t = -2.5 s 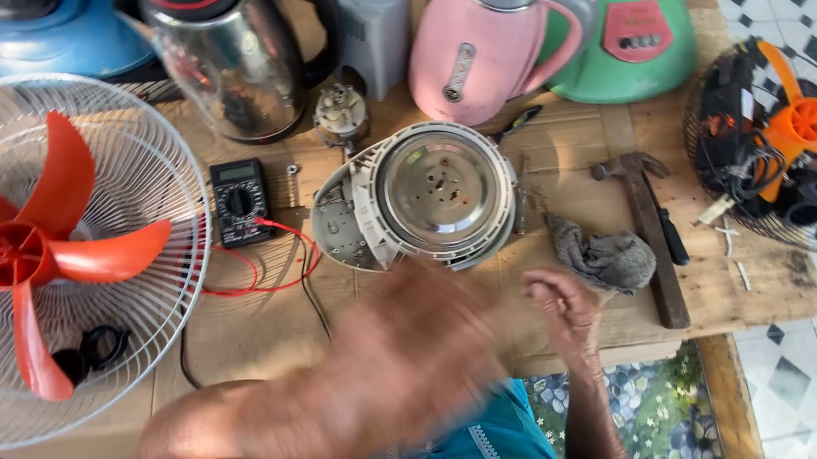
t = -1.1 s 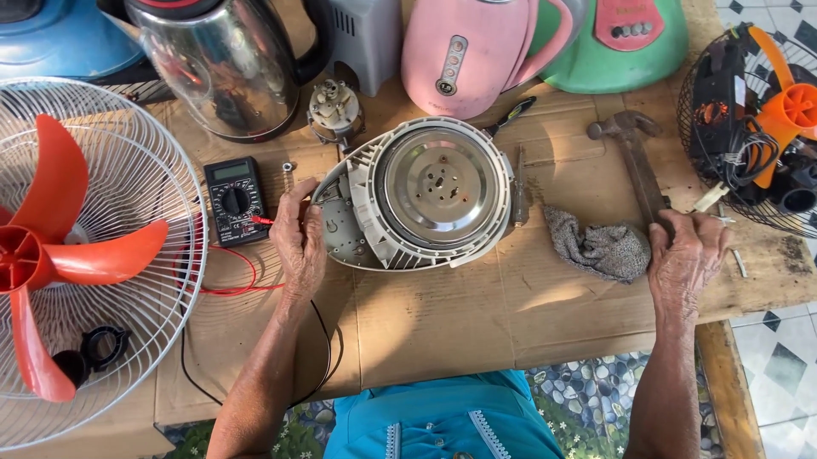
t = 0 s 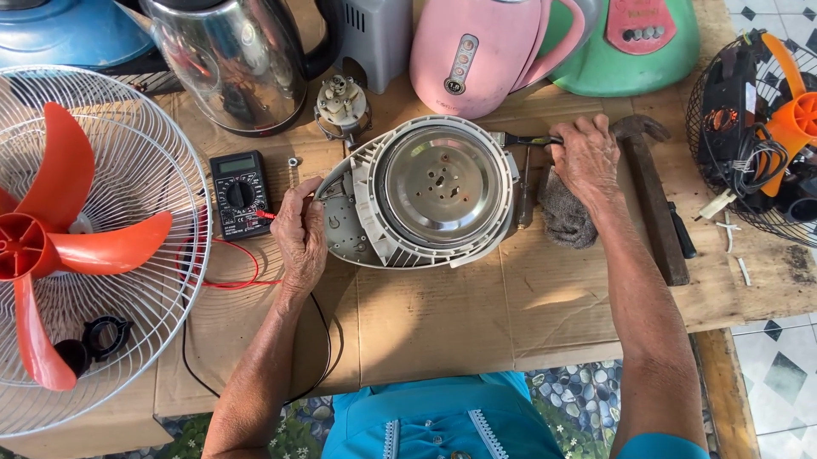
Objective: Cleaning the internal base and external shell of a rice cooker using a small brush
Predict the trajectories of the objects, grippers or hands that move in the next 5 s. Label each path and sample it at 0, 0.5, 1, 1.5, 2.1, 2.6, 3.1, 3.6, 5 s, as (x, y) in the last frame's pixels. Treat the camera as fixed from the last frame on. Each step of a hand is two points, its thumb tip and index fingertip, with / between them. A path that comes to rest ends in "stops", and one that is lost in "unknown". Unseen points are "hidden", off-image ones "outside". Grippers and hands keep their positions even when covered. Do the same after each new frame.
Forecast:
small black-handled brush: (532, 139) (610, 150) (631, 195) (631, 195) (631, 195) (626, 203) (530, 182) (637, 204) (499, 119)
gray cloth rag: (568, 213) (568, 213) (568, 213) (732, 233) (717, 257) stops
clear-handled tester screwdriver: (526, 190) (526, 190) (526, 190) (526, 190) (526, 190) (526, 190) (571, 198) (614, 205) (620, 213)
left hand: (312, 202)/(319, 183) (314, 199)/(321, 182) (312, 197)/(318, 181) (312, 198)/(319, 180) (313, 197)/(321, 181) (314, 197)/(320, 181) (320, 200)/(320, 179) (324, 201)/(307, 172) (337, 204)/(320, 172)
right hand: (555, 147)/(556, 136) (628, 183)/(635, 180) (573, 243)/(621, 197) (728, 240)/(752, 229) (641, 231)/(652, 230) (625, 247)/(641, 217) (515, 204)/(538, 210) (619, 231)/(640, 226) (526, 124)/(514, 131)

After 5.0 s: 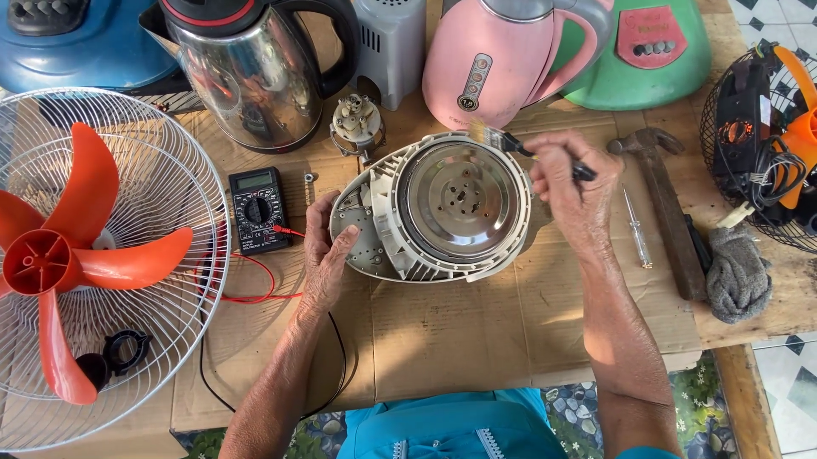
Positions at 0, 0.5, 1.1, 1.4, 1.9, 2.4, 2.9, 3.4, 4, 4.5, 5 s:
small black-handled brush: (525, 149) (453, 167) (582, 169) (590, 198) (541, 254) (501, 134) (548, 164) (472, 219) (554, 247) (547, 293) hidden
right hand: (541, 144)/(530, 150) (464, 172)/(462, 160) (585, 146)/(583, 154) (580, 174)/(585, 186) (525, 241)/(521, 247) (512, 116)/(507, 115) (561, 151)/(545, 163) (474, 223)/(472, 217) (541, 253)/(541, 243) (550, 313)/(544, 300) unknown

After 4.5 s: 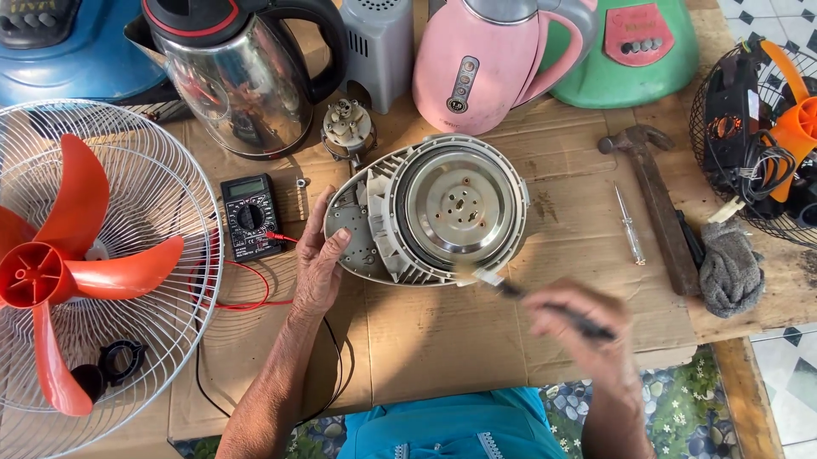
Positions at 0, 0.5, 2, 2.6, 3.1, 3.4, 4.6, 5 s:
small black-handled brush: (526, 297) hidden (411, 172) (402, 204) (402, 225) (412, 260) (414, 269) (429, 279)
left hand: (345, 234)/(329, 192) (346, 235)/(330, 192) (330, 226)/(329, 195) (328, 226)/(328, 197) (328, 226)/(330, 197) (332, 226)/(330, 197) (325, 227)/(332, 197) (334, 227)/(332, 198)

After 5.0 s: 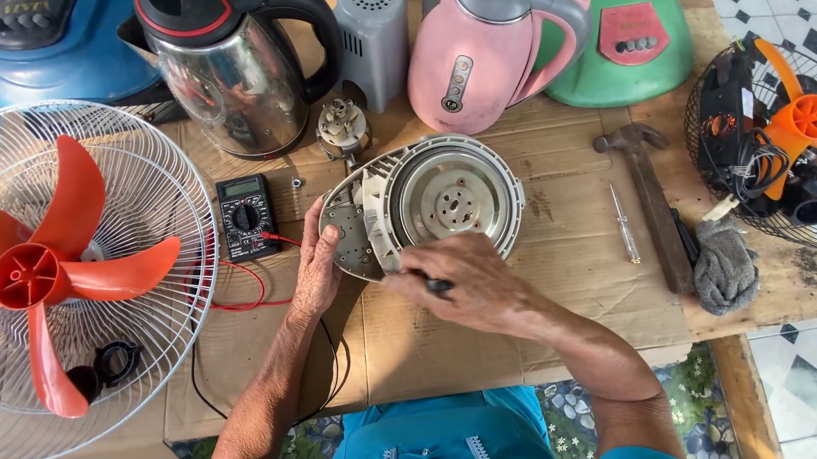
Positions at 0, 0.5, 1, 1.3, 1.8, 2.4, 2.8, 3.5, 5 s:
rice cooker lid assembly with metal plate: (423, 209) (423, 206) (423, 207) (421, 206) (420, 206) (418, 206) (420, 209) (420, 207) (432, 236)
small black-handled brush: (421, 278) (518, 298) (533, 292) (566, 280) (527, 289) (610, 213) (579, 208) (594, 214) (544, 176)
left hand: (328, 226)/(326, 197) (341, 230)/(322, 195) (346, 229)/(324, 191) (347, 227)/(324, 192) (346, 227)/(325, 191) (347, 227)/(323, 191) (351, 228)/(324, 191) (351, 230)/(322, 188) (338, 246)/(332, 201)
right hand: (392, 282)/(419, 290) (515, 298)/(518, 315) (547, 281)/(541, 292) (593, 260)/(573, 278) (561, 264)/(543, 287) (652, 195)/(616, 211) (617, 179)/(599, 199) (608, 191)/(590, 213) (581, 179)/(564, 168)

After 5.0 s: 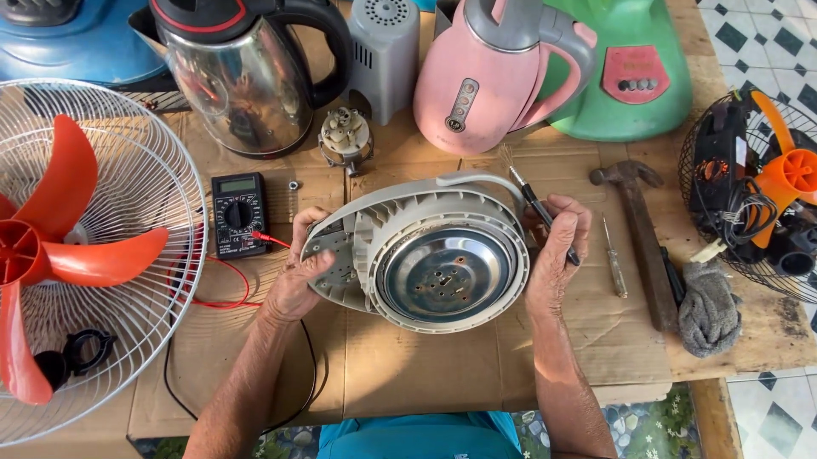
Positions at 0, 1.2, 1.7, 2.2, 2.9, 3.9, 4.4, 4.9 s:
rice cooker lid assembly with metal plate: (421, 255) (422, 248) (423, 246) (417, 248) (414, 244) (414, 242) stops
small black-handled brush: (536, 205) (558, 229) (586, 252) (493, 235) (448, 225) (410, 226) (384, 259) (360, 294)
left hand: (326, 256)/(324, 210) (297, 251)/(333, 206) (299, 254)/(334, 207) (298, 255)/(334, 206) (297, 255)/(334, 204) (289, 249)/(330, 198) (281, 250)/(329, 198) (279, 250)/(329, 199)
right hand: (572, 212)/(556, 199) (594, 235)/(572, 231) (611, 254)/(592, 250) (490, 236)/(500, 237) (431, 236)/(443, 236) (407, 222)/(406, 233) (383, 263)/(385, 267) (349, 298)/(357, 292)

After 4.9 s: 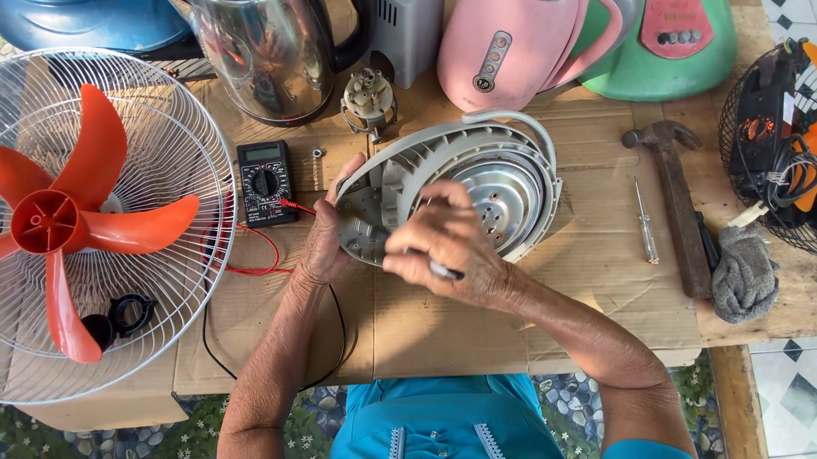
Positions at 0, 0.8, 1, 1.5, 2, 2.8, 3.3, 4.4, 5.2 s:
small black-handled brush: (398, 247) (414, 276) (404, 230) (396, 254) (406, 245) (408, 249) (408, 290) (396, 261) (382, 261)
left hand: (315, 206)/(360, 157) (325, 204)/(362, 159) (327, 200)/(358, 155) (335, 200)/(358, 158) (332, 198)/(361, 157) (328, 198)/(359, 161) (326, 195)/(360, 153) (326, 198)/(359, 155) (328, 192)/(359, 152)
right hand: (388, 251)/(395, 245) (379, 276)/(402, 258) (383, 265)/(405, 248) (369, 283)/(394, 267) (373, 272)/(385, 256) (379, 269)/(389, 257) (380, 278)/(385, 260) (366, 270)/(389, 254) (354, 274)/(376, 263)

